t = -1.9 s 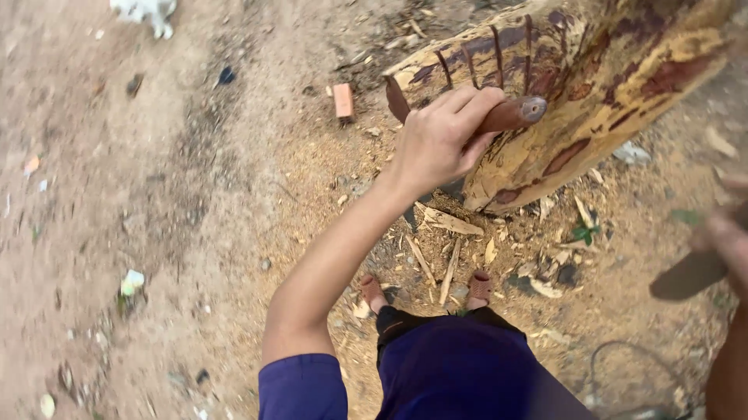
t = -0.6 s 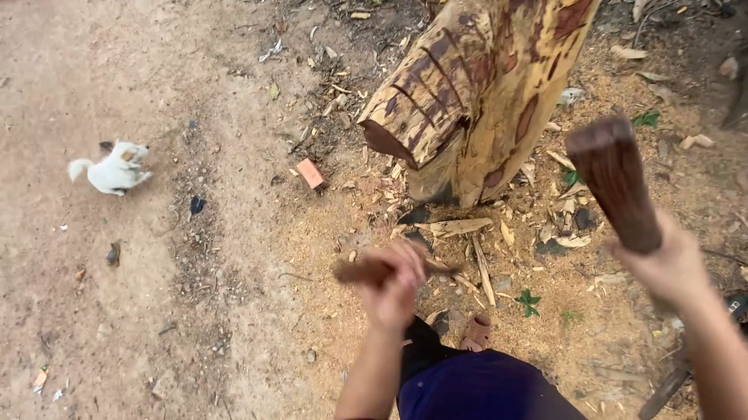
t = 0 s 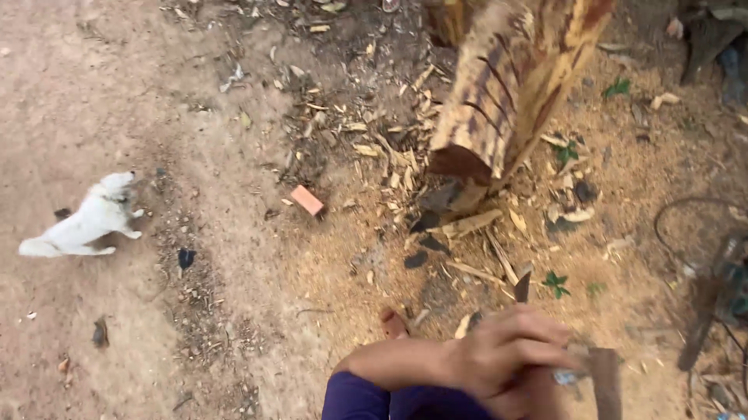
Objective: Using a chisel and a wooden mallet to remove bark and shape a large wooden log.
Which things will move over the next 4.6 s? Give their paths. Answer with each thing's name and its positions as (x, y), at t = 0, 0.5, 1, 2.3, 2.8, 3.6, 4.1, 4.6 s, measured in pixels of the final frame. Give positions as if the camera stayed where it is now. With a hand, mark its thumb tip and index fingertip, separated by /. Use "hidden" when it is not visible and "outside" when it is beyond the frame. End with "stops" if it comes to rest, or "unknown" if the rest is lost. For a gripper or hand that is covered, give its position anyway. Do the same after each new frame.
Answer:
chisel with reddish wooden handle: (528, 344) (520, 299) (517, 256) (533, 235) (549, 235) (537, 246) (530, 231) (516, 217)
dark wooden mallet: (639, 316) (594, 363) (607, 371) (608, 419) outside outside outside (548, 315)
left hand: (540, 378)/(568, 369) (568, 353)/(536, 333) (567, 292)/(536, 283) (580, 270)/(559, 258) (601, 261)/(584, 247) (583, 277)/(562, 267) (567, 256)/(560, 249) (548, 240)/(536, 240)

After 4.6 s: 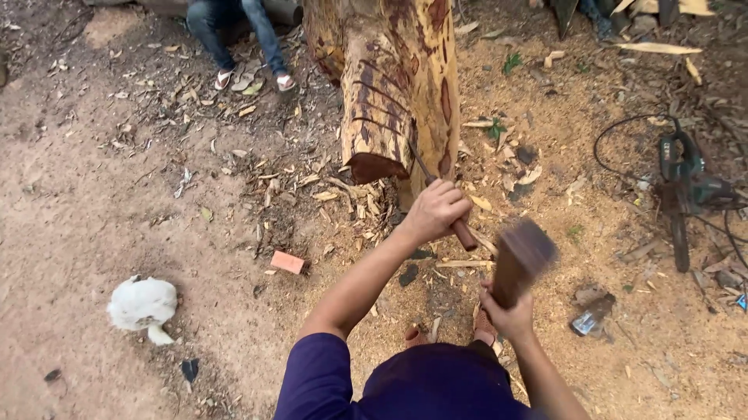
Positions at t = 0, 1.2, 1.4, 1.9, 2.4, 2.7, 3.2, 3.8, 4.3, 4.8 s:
chisel with reddish wooden handle: (442, 198) (456, 193) (438, 181) (440, 278) (327, 376) (381, 329) (383, 208) (370, 275) outside (346, 410)
dark wooden mallet: (514, 271) (591, 328) (513, 233) (537, 290) (517, 322) (504, 343) outside outside (545, 365) (516, 409)
left hand: (474, 206)/(465, 210) (494, 197)/(484, 197) (471, 191)/(463, 196) (462, 285)/(460, 279) (340, 365)/(335, 370) (386, 325)/(386, 316) (389, 184)/(390, 185) (381, 262)/(375, 264) outside (362, 398)/(359, 395)
right hand: (483, 290)/(486, 288) (517, 289)/(519, 289) (496, 278)/(502, 283) (526, 317)/(535, 325) (532, 385)/(539, 394) (510, 367)/(518, 372) outside outside (541, 383)/(552, 379) outside

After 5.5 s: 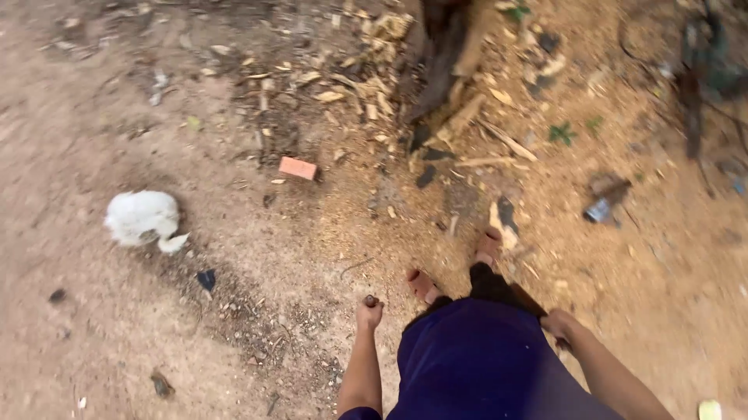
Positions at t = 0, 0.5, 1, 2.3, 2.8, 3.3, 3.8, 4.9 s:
chisel with reddish wooden handle: (370, 304) (382, 297) (376, 332) (413, 201) (488, 66) (492, 66) (494, 62) (393, 231)
dark wooden mallet: (536, 313) (515, 280) (498, 276) (555, 242) (613, 214) (561, 254) (546, 155) (585, 234)
left hand: (384, 297)/(377, 296) (392, 296)/(386, 303) (393, 329)/(388, 343) (429, 205)/(426, 194) (514, 81)/(512, 66) (517, 81)/(521, 67) (527, 70)/(523, 72) (408, 238)/(394, 239)
right hand: (541, 322)/(546, 325) (524, 295)/(529, 291) (506, 292)/(513, 290) (541, 276)/(548, 278) (577, 251)/(583, 249) (556, 206)/(561, 191) (509, 178)/(515, 171) (541, 343)/(546, 353)

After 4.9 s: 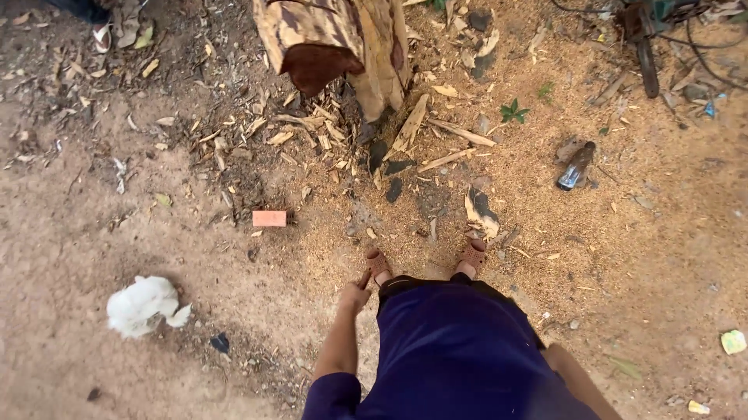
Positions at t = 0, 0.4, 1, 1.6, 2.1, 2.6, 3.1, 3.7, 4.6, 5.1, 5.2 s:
chisel with reddish wooden handle: (361, 282) (442, 251) (411, 300) (401, 248) (423, 226) (526, 96) outside outside outside outside outside
dark wooden mallet: (541, 239) (559, 247) (556, 308) (560, 250) (601, 218) (729, 74) outside outside outside outside outside
left hand: (377, 286)/(366, 288) (456, 255)/(445, 246) (425, 293)/(419, 300) (417, 248)/(412, 251) (438, 228)/(430, 230) (540, 94)/(530, 80) outside outside outside outside outside
right hand: (533, 345)/(542, 351) (555, 265)/(566, 268) (560, 322)/(568, 321) (550, 256)/(557, 265) (592, 217)/(600, 233) (741, 91)/(743, 92) outside outside outside outside outside

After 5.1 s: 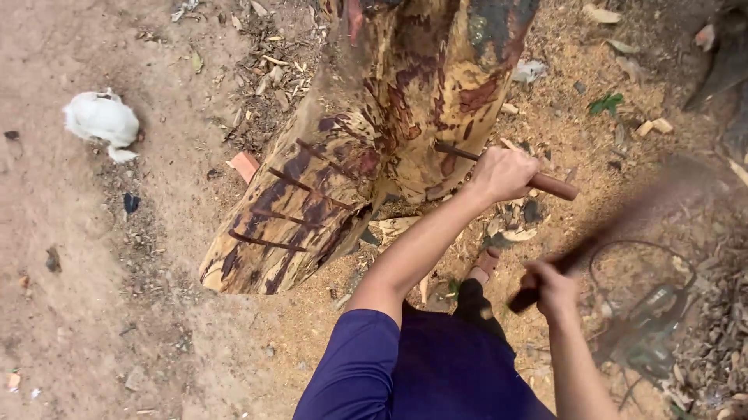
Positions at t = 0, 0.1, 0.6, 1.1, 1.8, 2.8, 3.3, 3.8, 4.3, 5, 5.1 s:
chisel with reddish wooden handle: (505, 169) (496, 179) (523, 156) (528, 149) (530, 145) (505, 173) (508, 176) (488, 181) (511, 208) (527, 177) (528, 171)
dark wooden mallet: (602, 239) (577, 209) (708, 338) (695, 308) (632, 231) (619, 232) (588, 267) (700, 350) (683, 330) (616, 246) (700, 303)
left hand: (527, 175)/(521, 178) (517, 185)/(509, 191) (576, 156)/(553, 164) (575, 142)/(560, 146) (574, 133)/(560, 135) (548, 162)/(534, 162) (536, 170)/(519, 167) (533, 182)/(524, 181) (558, 220)/(538, 212) (560, 184)/(559, 181) (557, 185)/(559, 177)
right hand: (542, 266)/(544, 273) (530, 265)/(538, 273) (694, 311)/(699, 321) (685, 283)/(693, 282) (586, 254)/(624, 258) (593, 254)/(605, 249) (567, 265)/(590, 278) (736, 376)/(719, 376) (625, 311)/(637, 311) (562, 289)/(567, 298) (623, 302)/(641, 318)

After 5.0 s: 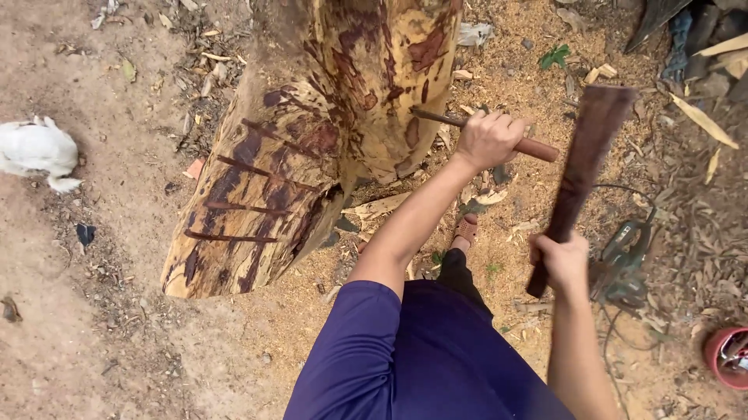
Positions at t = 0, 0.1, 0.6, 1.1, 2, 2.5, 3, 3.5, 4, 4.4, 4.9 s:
chisel with reddish wooden handle: (485, 132) (485, 126) (482, 130) (461, 145) (457, 139) (452, 142) (446, 154) (454, 173) (438, 140) (439, 134) (428, 146)
dark wooden mallet: (577, 184) (659, 223) (660, 251) (662, 310) (535, 189) (535, 175) (509, 183) (619, 248) (535, 189) (513, 171) (498, 164)
left hand: (518, 134)/(516, 130) (515, 135)/(515, 127) (512, 137)/(511, 129) (497, 147)/(488, 151) (498, 141)/(488, 140) (474, 148)/(475, 142) (462, 158)/(457, 156) (482, 178)/(465, 174) (465, 130)/(459, 137) (462, 139)/(457, 136) (451, 159)/(446, 152)
right hand: (534, 236)/(540, 243) (591, 236)/(610, 249) (615, 234)/(635, 241) (688, 313)/(683, 321) (481, 246)/(490, 252) (488, 238)/(493, 241) (469, 237)/(476, 242) (554, 271)/(563, 275) (491, 248)/(503, 250) (494, 239)/(493, 240) (472, 229)/(474, 233)

